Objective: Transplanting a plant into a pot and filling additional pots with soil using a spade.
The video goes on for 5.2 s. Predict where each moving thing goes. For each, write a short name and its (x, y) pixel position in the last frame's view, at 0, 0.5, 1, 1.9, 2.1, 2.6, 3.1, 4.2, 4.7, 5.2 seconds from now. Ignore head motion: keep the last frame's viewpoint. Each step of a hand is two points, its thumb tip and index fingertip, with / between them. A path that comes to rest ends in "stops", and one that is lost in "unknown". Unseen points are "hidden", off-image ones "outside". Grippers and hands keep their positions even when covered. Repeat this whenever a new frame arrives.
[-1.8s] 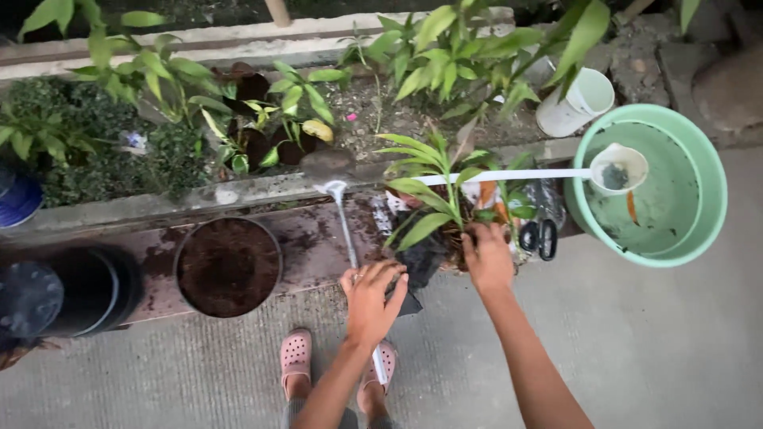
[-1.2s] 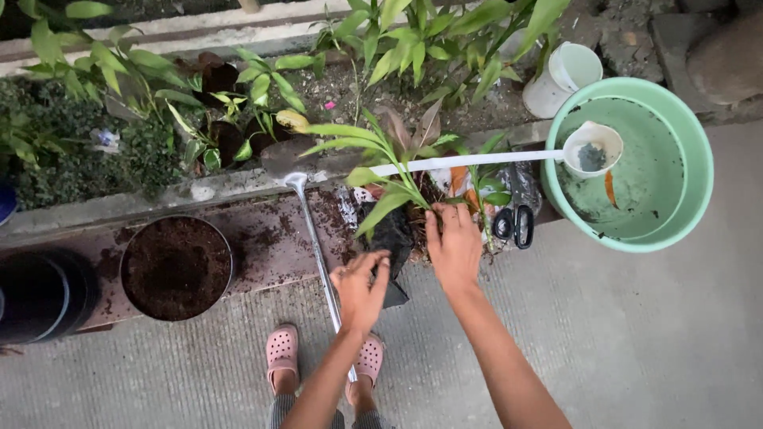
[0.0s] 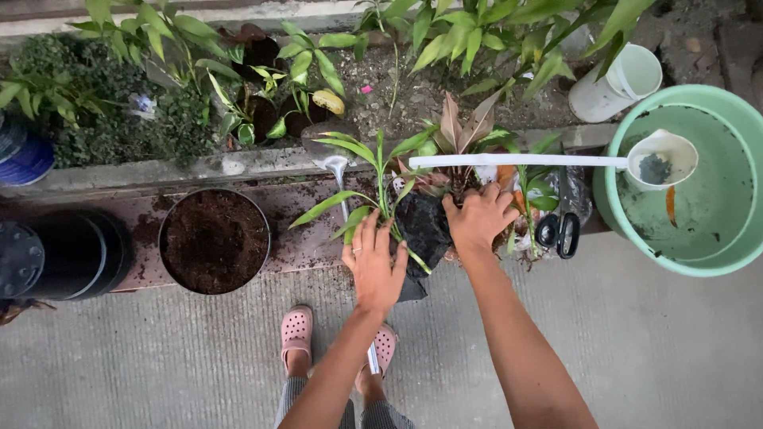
red and green leafy plant: (465, 161) (486, 182) (519, 241) (144, 197) (155, 206) (215, 221) (248, 203) (293, 224) (267, 217) (283, 224)
left hand: (402, 245)/(389, 220) (407, 254)/(393, 225) (412, 265)/(398, 240) (190, 235)/(193, 232) (189, 235)/(176, 231) (214, 245)/(211, 239) (249, 229)/(239, 232) (255, 244)/(255, 227) (241, 237)/(231, 214) (257, 238)/(233, 200)
right hand: (446, 201)/(469, 203) (484, 216)/(503, 210) (540, 260)/(531, 270) (198, 253)/(207, 225) (227, 203)/(234, 176) (263, 214)/(262, 163) (250, 211)/(260, 185) (288, 193)/(284, 157) (277, 216)/(284, 198) (303, 195)/(292, 191)

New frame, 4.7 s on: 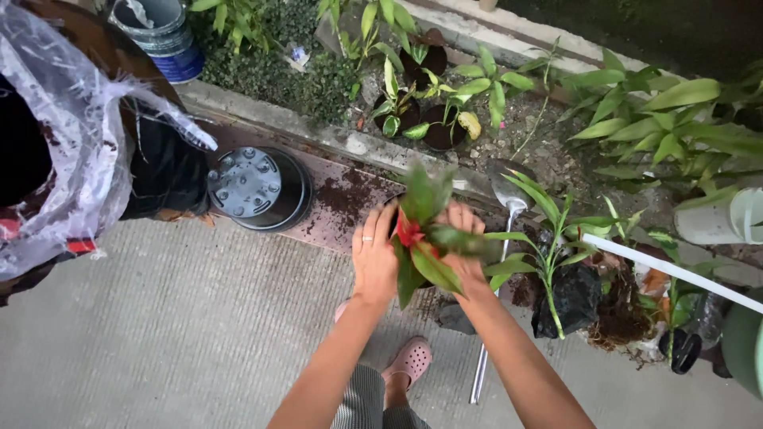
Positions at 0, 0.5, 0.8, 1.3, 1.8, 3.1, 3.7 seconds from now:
red and green leafy plant: (421, 235) (426, 245) (429, 242) (431, 243) (433, 240) (421, 241) (423, 264)
left hand: (398, 246)/(401, 223) (405, 251)/(404, 209) (406, 271)/(392, 208) (404, 270)/(388, 221) (403, 267)/(400, 245) (406, 254)/(401, 211) (409, 269)/(404, 229)
right hand: (422, 235)/(435, 221) (449, 225)/(437, 215) (437, 263)/(437, 232) (445, 242)/(431, 231) (444, 275)/(441, 266) (443, 238)/(429, 210) (449, 234)/(430, 216)

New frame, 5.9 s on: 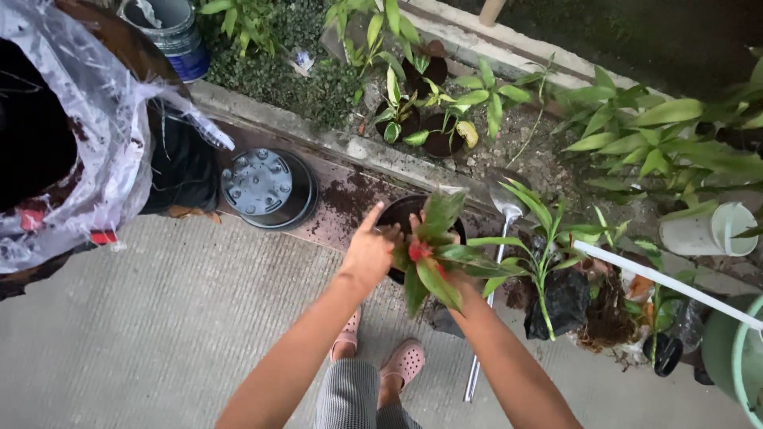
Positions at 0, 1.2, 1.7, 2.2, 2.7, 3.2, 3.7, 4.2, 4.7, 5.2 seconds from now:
red and green leafy plant: (427, 253) (416, 272) stops
long-handled metal spade: (500, 254) (500, 254) (490, 251) (500, 258) (520, 278) (260, 167) (120, 103) (183, 116) (194, 142) (171, 150)
left hand: (387, 253)/(398, 230) (408, 304)/(402, 310) (433, 309)/(429, 304) (459, 315)/(456, 308) (487, 241)/(505, 222) (235, 197)/(239, 181) (103, 219)/(18, 169) (125, 222)/(37, 167) stops
right hand: (426, 233)/(427, 205) (489, 294)/(497, 293) (470, 304)/(477, 299) (485, 307)/(479, 320) (546, 345)/(538, 377) (346, 216)/(372, 215) (155, 120)/(184, 116) (226, 127)/(228, 112) (235, 156)/(243, 145) (200, 154)/(225, 154)

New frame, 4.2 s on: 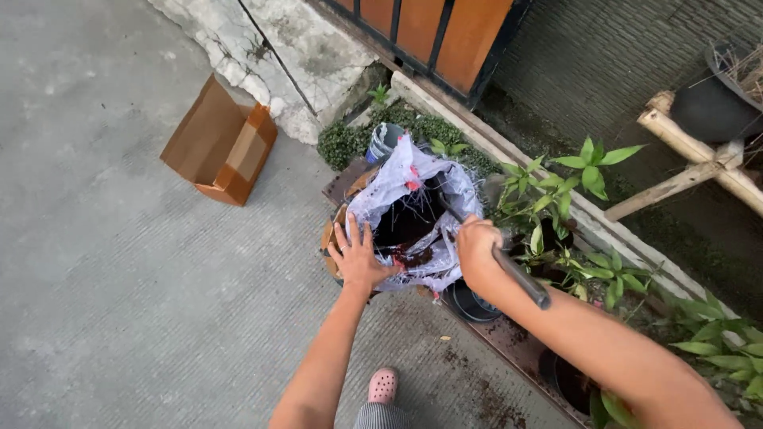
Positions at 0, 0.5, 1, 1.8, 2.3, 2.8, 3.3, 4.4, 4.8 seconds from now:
long-handled metal spade: (463, 223) (456, 239) (449, 241) (472, 261) (496, 284) (551, 317) (729, 410) (653, 395) (644, 402)
left hand: (401, 274)/(365, 222) (398, 274)/(363, 219) (397, 273)/(364, 219) (393, 253)/(362, 222) (384, 248)/(368, 226) (409, 270)/(396, 250) (511, 343)/(504, 327) (531, 300)/(526, 291) (532, 310)/(529, 296)
right hand: (478, 236)/(485, 229) (471, 254)/(475, 248) (457, 247)/(465, 250) (484, 267)/(506, 283) (510, 295)/(530, 314) (566, 329)/(575, 346) outside outside/(663, 423) outside

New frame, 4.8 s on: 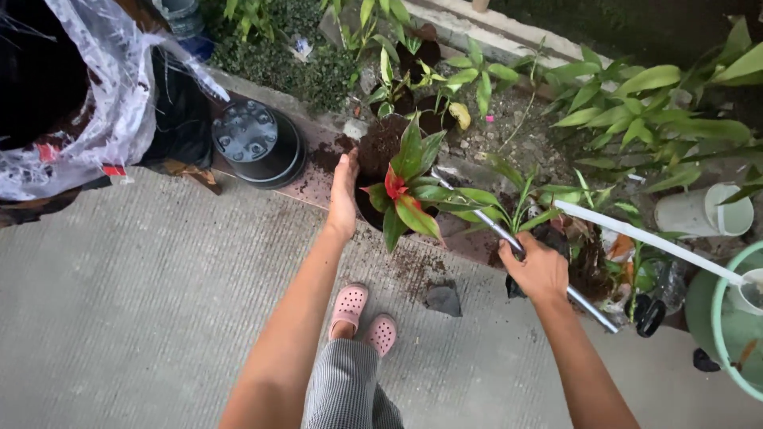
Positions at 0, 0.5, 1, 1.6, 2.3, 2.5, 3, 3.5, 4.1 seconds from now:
long-handled metal spade: (476, 211) (479, 219) (486, 218) (443, 212) (459, 204) stops
left hand: (343, 157)/(356, 147) (349, 170)/(366, 167) (362, 171)/(362, 156) (351, 218)/(346, 188) (380, 212)/(375, 158) (386, 212)/(381, 161) (407, 240)/(382, 196) (379, 213)/(376, 179) (384, 206)/(375, 171)
right hand: (503, 247)/(516, 247) (504, 263)/(519, 264) (503, 272)/(515, 279) (439, 246)/(436, 258) (437, 220)/(454, 201) (420, 200)/(433, 172) (416, 223)/(419, 215) (431, 206)/(436, 182) (417, 204)/(420, 185)

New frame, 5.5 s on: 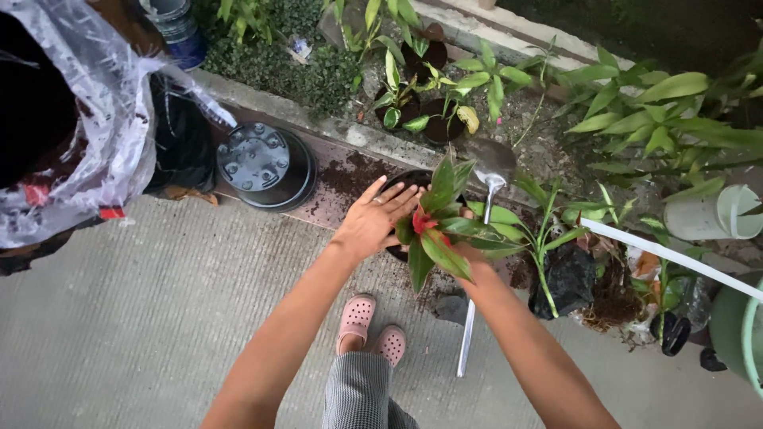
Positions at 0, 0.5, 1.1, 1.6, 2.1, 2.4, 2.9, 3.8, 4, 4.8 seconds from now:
red and green leafy plant: (430, 226) (430, 226) (430, 226) (430, 226) (430, 226) (430, 226) (430, 226) (430, 226) (424, 245) (385, 176)
black pot filled with soil: (418, 214) (418, 214) (418, 214) (418, 214) (418, 214) (418, 214) (418, 214) (418, 214) (408, 233) (375, 178)
left hand: (404, 241)/(418, 194) (389, 246)/(405, 219) (392, 238)/(403, 201) (396, 255)/(397, 248) (397, 252)/(395, 234) (410, 231)/(419, 180) (410, 246)/(408, 188) (380, 235)/(357, 210) (379, 253)/(380, 237) (346, 209)/(353, 193)
right hand: (414, 233)/(422, 199) (447, 218)/(428, 202) (437, 230)/(426, 200) (434, 267)/(439, 249) (434, 258)/(439, 228) (431, 227)/(429, 191) (425, 233)/(424, 197) (462, 251)/(472, 230) (459, 261)/(461, 259) (467, 238)/(477, 226)

